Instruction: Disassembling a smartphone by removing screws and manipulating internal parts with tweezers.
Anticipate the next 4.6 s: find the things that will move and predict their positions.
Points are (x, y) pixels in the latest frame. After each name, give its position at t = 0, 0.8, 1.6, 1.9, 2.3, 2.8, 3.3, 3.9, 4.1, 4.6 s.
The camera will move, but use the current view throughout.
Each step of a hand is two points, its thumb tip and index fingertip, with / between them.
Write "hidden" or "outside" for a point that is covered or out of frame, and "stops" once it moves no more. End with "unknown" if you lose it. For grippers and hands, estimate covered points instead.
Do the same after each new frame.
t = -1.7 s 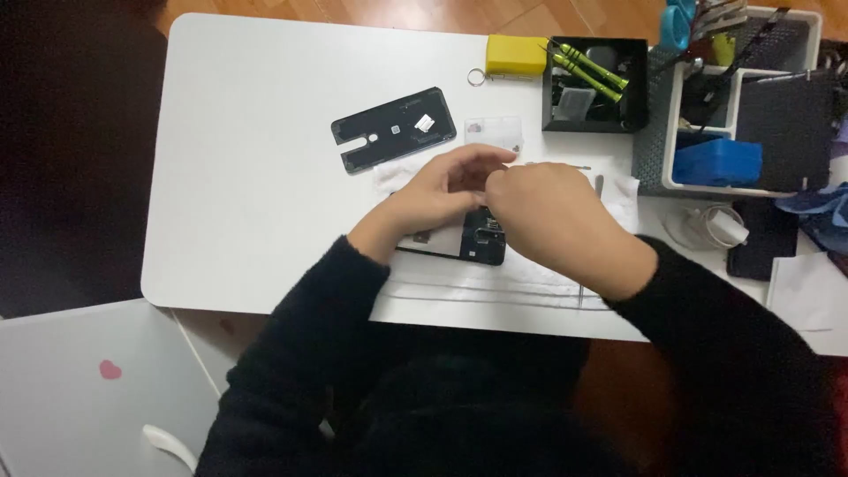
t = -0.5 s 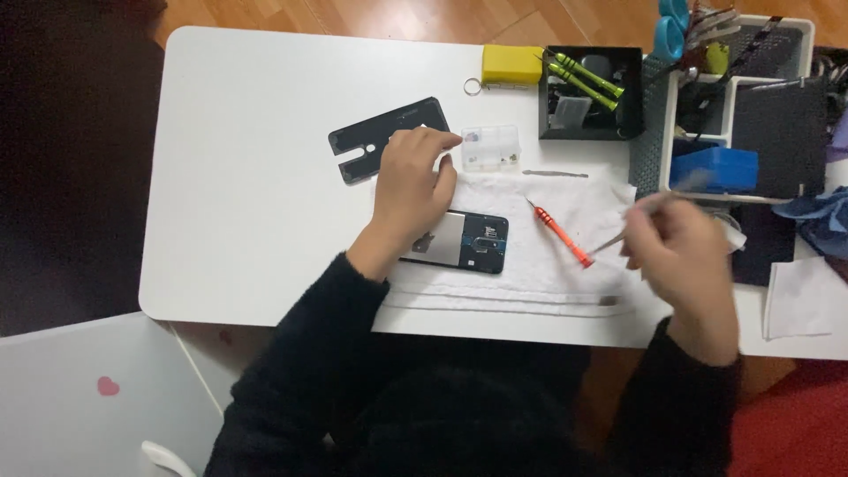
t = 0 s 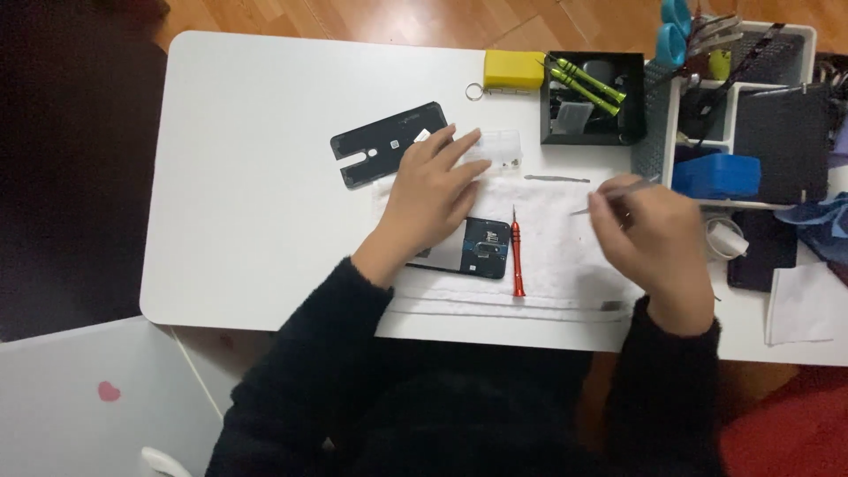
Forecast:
metal tweezers: (620, 193) (575, 178) (582, 177) (580, 174) (583, 170) (580, 172) (600, 169) (688, 173) (696, 174) (694, 177)
clear plastic screw box: (494, 151) (494, 151) (494, 151) (494, 151) (494, 151) (494, 151) (499, 147) (507, 141) stops
left hand: (472, 181)/(485, 166) (477, 192)/(494, 168) (477, 191)/(496, 167) (476, 192)/(495, 168) (476, 192)/(495, 167) (478, 192)/(495, 167) (487, 186)/(506, 167) (492, 166)/(507, 156) (494, 159)/(510, 151) (508, 152)/(510, 150)
right hand: (591, 198)/(596, 199) (559, 169)/(557, 168) (564, 167)/(559, 169) (564, 167)/(558, 168) (564, 164)/(557, 165) (559, 165)/(554, 167) (574, 159)/(568, 161) (614, 159)/(605, 155) stops

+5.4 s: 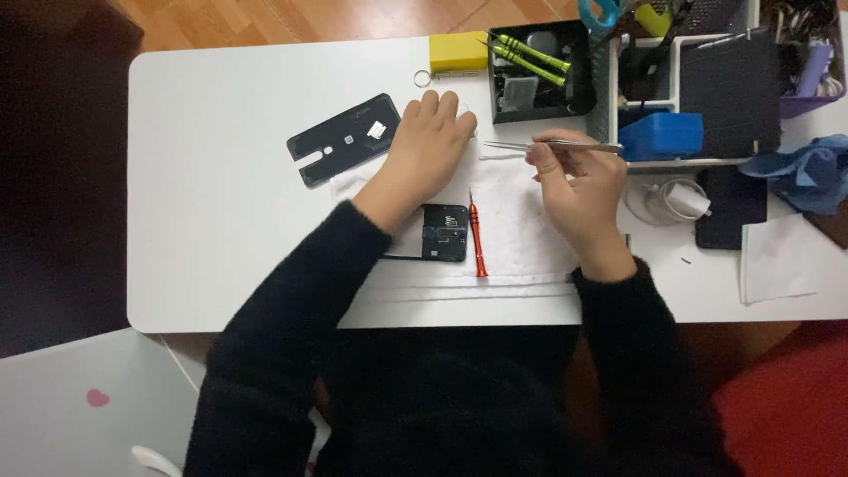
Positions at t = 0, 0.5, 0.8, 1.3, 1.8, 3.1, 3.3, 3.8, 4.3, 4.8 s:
metal tweezers: (556, 146) (616, 145) (607, 148) (580, 195) (575, 195) (573, 196) (572, 197) (577, 196) (570, 197) (557, 193)
left hand: (453, 137)/(459, 131) (478, 196)/(479, 194) (477, 197)/(482, 196) (446, 199)/(435, 192) (447, 232)/(432, 202) (428, 274)/(435, 202) (429, 273)/(436, 203) (429, 273)/(436, 203) (430, 273)/(435, 203) (437, 245)/(426, 183)
right hand: (536, 139)/(534, 137) (601, 135)/(587, 137) (590, 135)/(577, 141) (567, 191)/(553, 197) (561, 190)/(552, 196) (557, 189)/(553, 197) (555, 190)/(552, 198) (562, 188)/(557, 197) (548, 192)/(548, 200) (546, 185)/(539, 194)

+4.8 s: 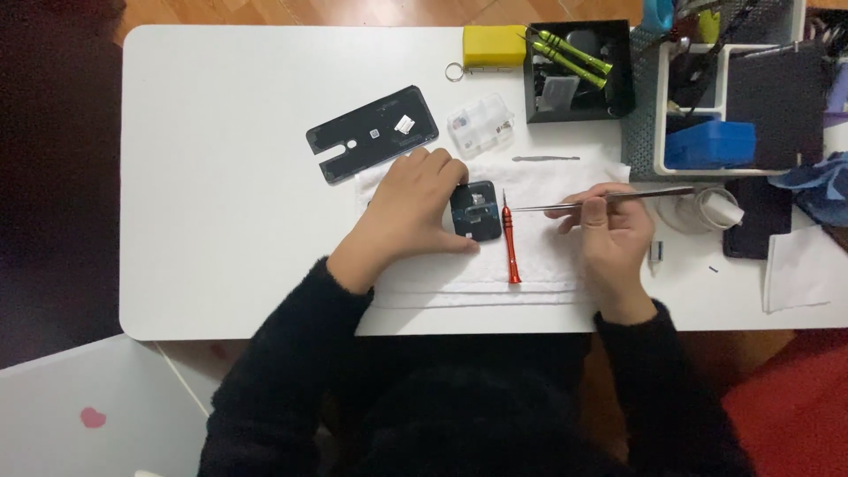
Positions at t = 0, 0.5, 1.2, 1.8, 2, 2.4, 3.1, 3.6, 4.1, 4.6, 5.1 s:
red precision screwdriver: (509, 238) (509, 238) (509, 238) (509, 238) (509, 238) (509, 238) (509, 238) (509, 238) (509, 238) (543, 218) (562, 172)
metal tweezers: (603, 200) (582, 189) (576, 188) (581, 190) (585, 189) (598, 186) (598, 186) (596, 184) (567, 209) (567, 268) (567, 268)
left hand: (471, 250)/(461, 184) (472, 244)/(469, 175) (488, 248)/(490, 191) (488, 247)/(490, 195) (487, 246)/(489, 194) (485, 247)/(492, 191) (483, 244)/(490, 193) (481, 242)/(488, 192) stops
right hand: (594, 191)/(580, 200) (569, 182)/(559, 190) (565, 183)/(556, 190) (571, 184)/(563, 191) (579, 185)/(569, 190) (598, 179)/(586, 184) (597, 178)/(586, 184) (597, 178)/(585, 184) (565, 218)/(592, 230) (547, 248)/(521, 236) (597, 149)/(552, 171)

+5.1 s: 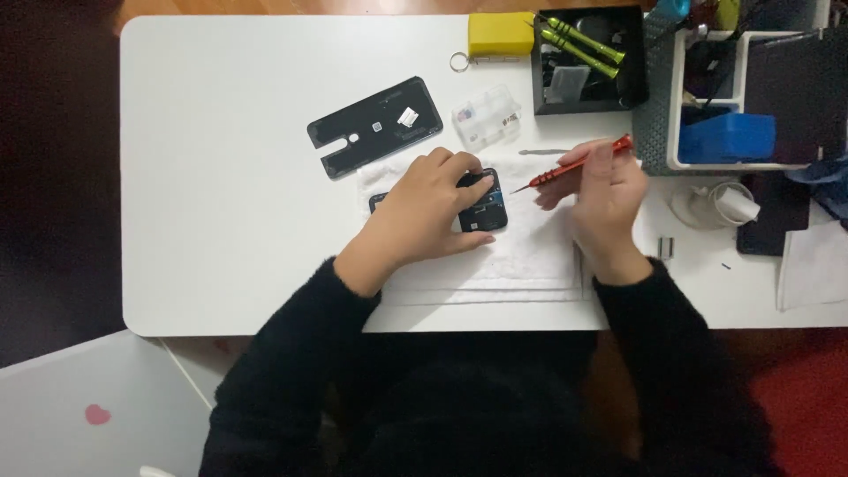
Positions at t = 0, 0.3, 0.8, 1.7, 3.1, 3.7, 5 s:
red precision screwdriver: (572, 166) (565, 166) (558, 166) (547, 178) (559, 162) (562, 162) hidden
left hand: (486, 237)/(489, 183) (482, 235)/(488, 185) (482, 236)/(488, 184) (483, 237)/(486, 185) (489, 238)/(496, 188) (486, 233)/(492, 192) (463, 234)/(465, 189)
right hand: (610, 142)/(562, 165) (563, 154)/(558, 161) (555, 157)/(549, 160) (533, 175)/(540, 175) (554, 151)/(550, 157) (560, 151)/(556, 158) (515, 189)/(512, 186)

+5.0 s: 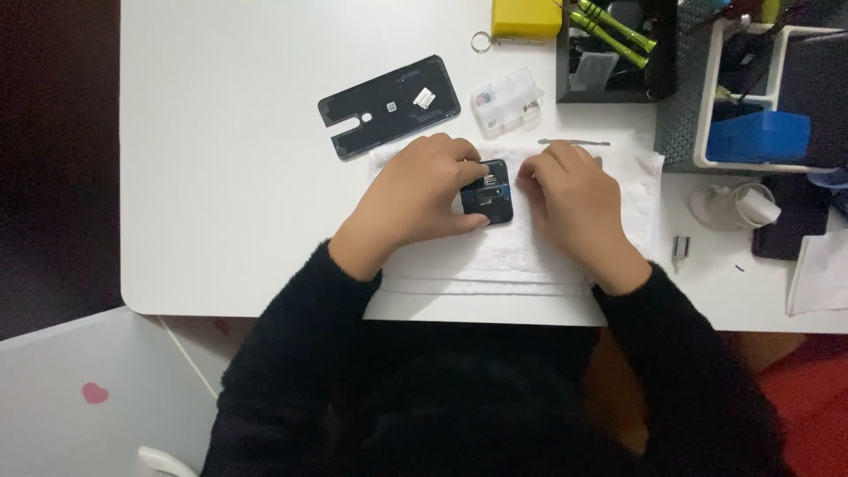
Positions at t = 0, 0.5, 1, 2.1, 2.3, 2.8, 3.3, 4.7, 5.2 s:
red precision screwdriver: hidden hidden hidden hidden (543, 160) (543, 160) (550, 189) (569, 179) (558, 185)
left hand: (478, 222)/(482, 175) (479, 219)/(485, 176) (478, 226)/(493, 211) (495, 229)/(495, 222) (493, 224)/(490, 226) (493, 226)/(494, 220) (497, 228)/(502, 203) (489, 227)/(500, 212) (487, 226)/(498, 213)
right hand: (532, 178)/(529, 174) (537, 176)/(535, 175) (530, 181)/(527, 175) (526, 178)/(527, 181) (511, 198)/(509, 199) (517, 191)/(515, 189) (540, 192)/(563, 198) (564, 178)/(559, 174) (546, 185)/(546, 179)

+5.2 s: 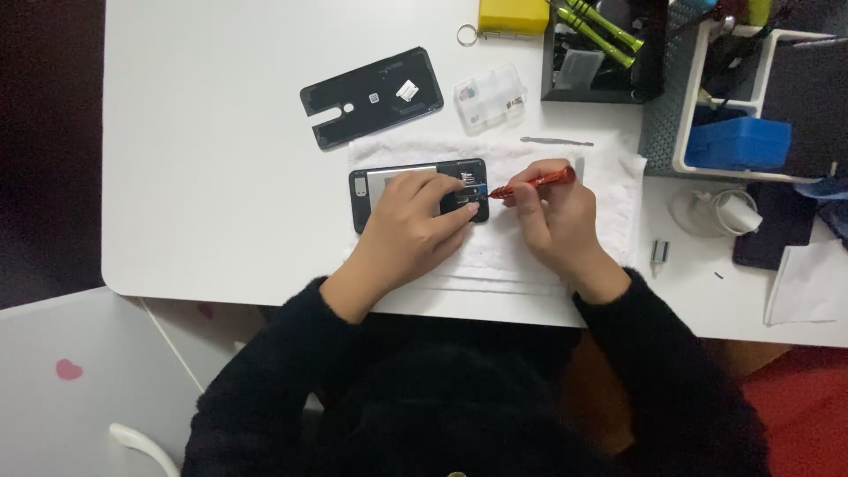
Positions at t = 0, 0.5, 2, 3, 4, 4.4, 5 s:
red precision screwdriver: (533, 184) (517, 193) hidden hidden hidden hidden hidden
left hand: (462, 223)/(473, 210) (486, 200)/(487, 171) (496, 198)/(497, 191) (493, 203)/(496, 199) (489, 202)/(495, 190) (497, 216)/(499, 185) (494, 204)/(493, 191)
right hand: (521, 184)/(523, 178) (496, 169)/(522, 208) (487, 187)/(511, 178) (492, 188)/(520, 186) (500, 174)/(522, 194) (480, 180)/(508, 195) (495, 173)/(515, 194)

